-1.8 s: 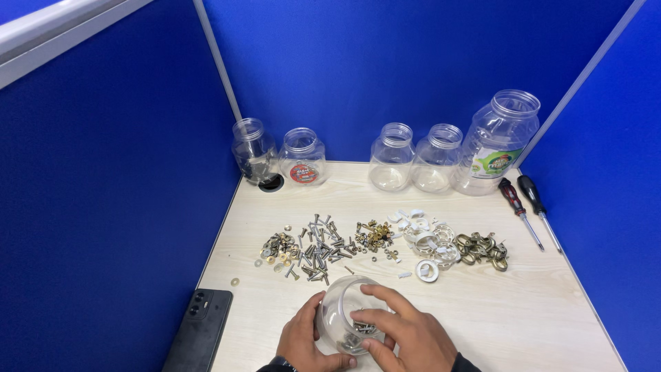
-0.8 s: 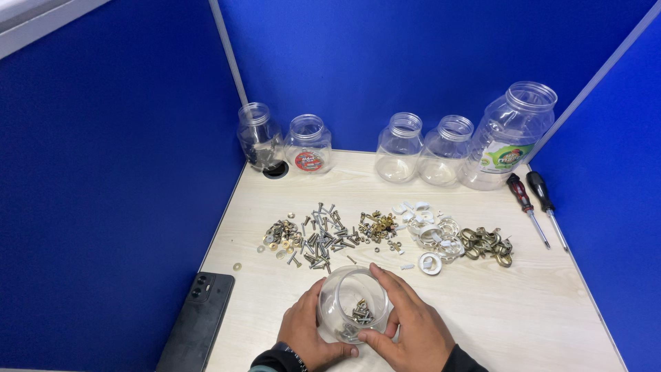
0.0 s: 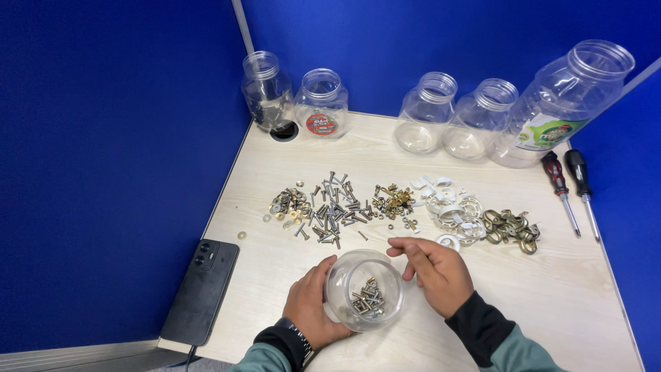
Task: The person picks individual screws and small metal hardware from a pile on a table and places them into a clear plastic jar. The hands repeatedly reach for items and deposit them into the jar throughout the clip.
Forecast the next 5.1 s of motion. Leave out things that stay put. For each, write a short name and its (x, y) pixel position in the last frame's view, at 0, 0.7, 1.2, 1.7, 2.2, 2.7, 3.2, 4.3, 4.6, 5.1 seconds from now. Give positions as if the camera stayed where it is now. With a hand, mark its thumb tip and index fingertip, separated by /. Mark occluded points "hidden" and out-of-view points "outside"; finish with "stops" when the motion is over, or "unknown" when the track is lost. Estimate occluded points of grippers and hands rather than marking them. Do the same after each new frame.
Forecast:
thin metal screw: (362, 236) (363, 238) (370, 245) (391, 262) (416, 282) (419, 276) (384, 302) hidden hidden hidden
left hand: (361, 328)/(332, 258) (358, 327)/(331, 259) (357, 326)/(331, 255) (361, 325)/(334, 253) (361, 333)/(333, 245) (358, 327)/(332, 240) (355, 319)/(330, 239) (357, 322)/(333, 242) stops
right hand: (410, 248)/(393, 244) (363, 248)/(369, 240) (376, 252)/(379, 248) (400, 277)/(396, 274) (427, 282)/(423, 279) (426, 281)/(419, 266) (396, 314)/(387, 297) (382, 332)/(381, 314) (383, 335)/(383, 319) (380, 341)/(382, 327)

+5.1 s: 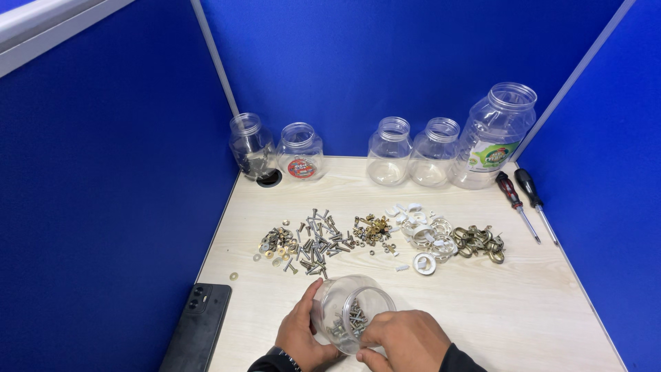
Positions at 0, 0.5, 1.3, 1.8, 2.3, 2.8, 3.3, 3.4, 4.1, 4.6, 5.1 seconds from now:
clear round plastic jar with screws: (352, 313) (352, 313) (352, 310) (351, 310) (343, 307) (337, 307) (338, 311) (337, 311) (342, 315) stops
left hand: (345, 346)/(320, 274) (345, 344)/(319, 274) (342, 345)/(318, 275) (343, 343)/(317, 275) (345, 346)/(314, 284) (342, 344)/(315, 294) (342, 348)/(316, 294) (342, 348)/(317, 292) (342, 349)/(311, 292) stops
right hand: (365, 358)/(366, 346) (365, 355)/(366, 343) (364, 354)/(364, 340) (362, 353)/(362, 337) (349, 344)/(345, 321) (338, 340)/(331, 312) (357, 266)/(355, 241) (358, 248)/(356, 233) (329, 234)/(330, 232) stops

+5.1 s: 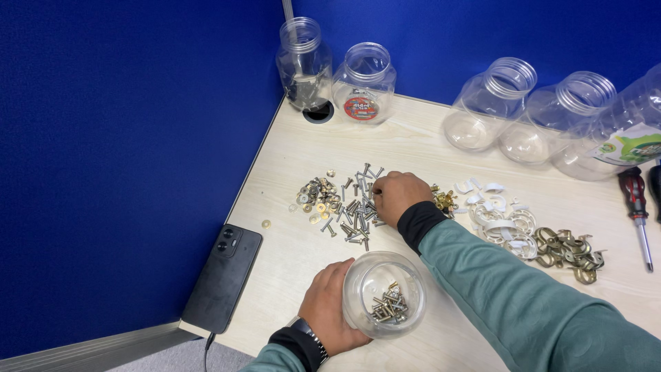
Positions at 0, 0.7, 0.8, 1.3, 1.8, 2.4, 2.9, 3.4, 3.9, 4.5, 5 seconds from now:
clear round plastic jar with screws: (383, 295) (380, 290) (381, 288) (378, 285) (381, 289) (384, 301) (380, 306) (377, 309) (377, 308) (374, 305) (374, 302)
small metal screw: hidden (410, 224) (426, 254) (399, 326) (398, 335) hidden hidden hidden hidden hidden hidden
left hand: (372, 332)/(349, 260) (378, 330)/(358, 261) (379, 334)/(358, 259) (377, 334)/(356, 260) (378, 327)/(352, 251) (378, 330)/(361, 253) (376, 334)/(363, 258) (370, 331)/(361, 257) (371, 331)/(359, 257) (370, 333)/(354, 255) (372, 334)/(353, 256)
right hand: (379, 196)/(377, 193) (414, 227)/(414, 224) (435, 247)/(433, 244) (411, 332)/(412, 323) (409, 338)/(407, 329) (404, 352)/(402, 349) (401, 361)/(396, 358) (392, 370)/(380, 368) (378, 360)/(384, 360) (378, 345)/(382, 344) (379, 339)/(384, 338)

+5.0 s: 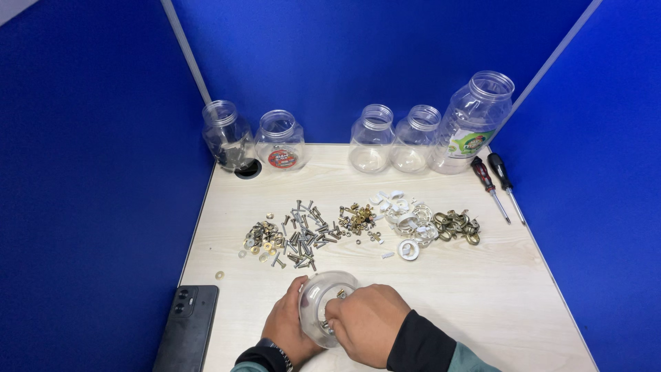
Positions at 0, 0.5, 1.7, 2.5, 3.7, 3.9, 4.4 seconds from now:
clear round plastic jar with screws: (332, 308) (330, 307) (333, 312) (331, 312) (337, 294) stops
silver screw: hidden hidden hidden (313, 264) (359, 268) (351, 299) hidden
left hand: (336, 336)/(305, 274) (326, 331)/(304, 272) (324, 332)/(301, 279) (323, 326)/(301, 277) (329, 331)/(305, 267) stops
right hand: (335, 325)/(339, 325) (337, 322)/(340, 322) (336, 269)/(320, 251) (325, 270)/(319, 259) (367, 280)/(363, 274) (360, 302)/(354, 295) (350, 340)/(350, 323)

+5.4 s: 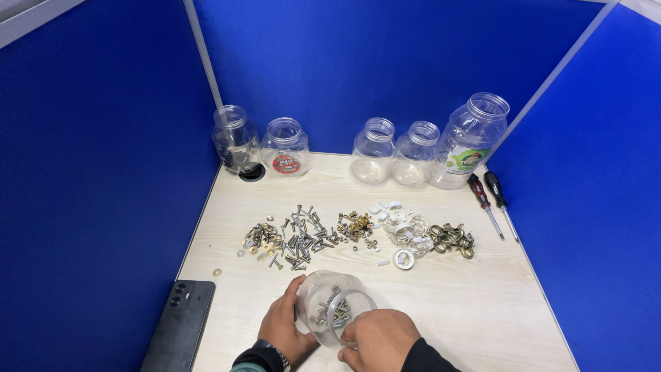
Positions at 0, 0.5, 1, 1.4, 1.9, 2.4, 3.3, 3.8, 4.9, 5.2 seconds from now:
clear round plastic jar with screws: (335, 308) (334, 308) (332, 309) (331, 303) (325, 308) (329, 314) (329, 311) (328, 304) (327, 294) (324, 297)
silver screw: (299, 269) (299, 269) (299, 269) (299, 269) (299, 269) (299, 269) (319, 269) (351, 245) (335, 309) hidden
left hand: (327, 333)/(303, 272) (326, 328)/(301, 269) (325, 335)/(302, 275) (332, 341)/(303, 283) (324, 347)/(303, 282) (321, 350)/(303, 283) (322, 355)/(307, 283) (325, 350)/(309, 279) (327, 337)/(298, 266) (324, 336)/(298, 267)
right hand: (345, 360)/(353, 348) (344, 366)/(352, 351) (333, 361)/(347, 349) (328, 336)/(344, 327) (321, 334)/(313, 306) (311, 277)/(310, 268) (324, 275)/(325, 269) (355, 252)/(357, 249) (344, 318)/(338, 309) (341, 323)/(339, 320)

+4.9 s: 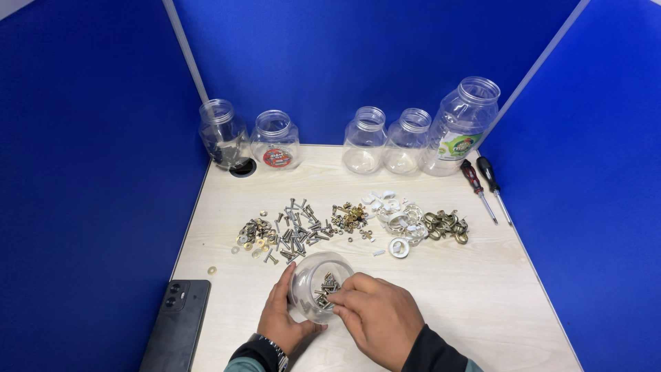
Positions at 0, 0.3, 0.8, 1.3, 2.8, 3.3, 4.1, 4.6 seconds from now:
clear round plastic jar with screws: (322, 287) (320, 290) (324, 292) (320, 293) (322, 295) (325, 290) (329, 284) (336, 285)
left hand: (324, 329)/(292, 261) (321, 329)/(291, 262) (324, 326)/(295, 262) (319, 320)/(283, 264) (322, 322)/(286, 265) (329, 336)/(299, 277) (329, 328)/(289, 276) (331, 334)/(303, 280)
right hand: (338, 310)/(332, 301) (335, 316)/(333, 313) (324, 335)/(331, 323) (329, 336)/(329, 330) (326, 337)/(319, 313) (336, 325)/(344, 251) (340, 324)/(349, 276) (341, 330)/(351, 270)

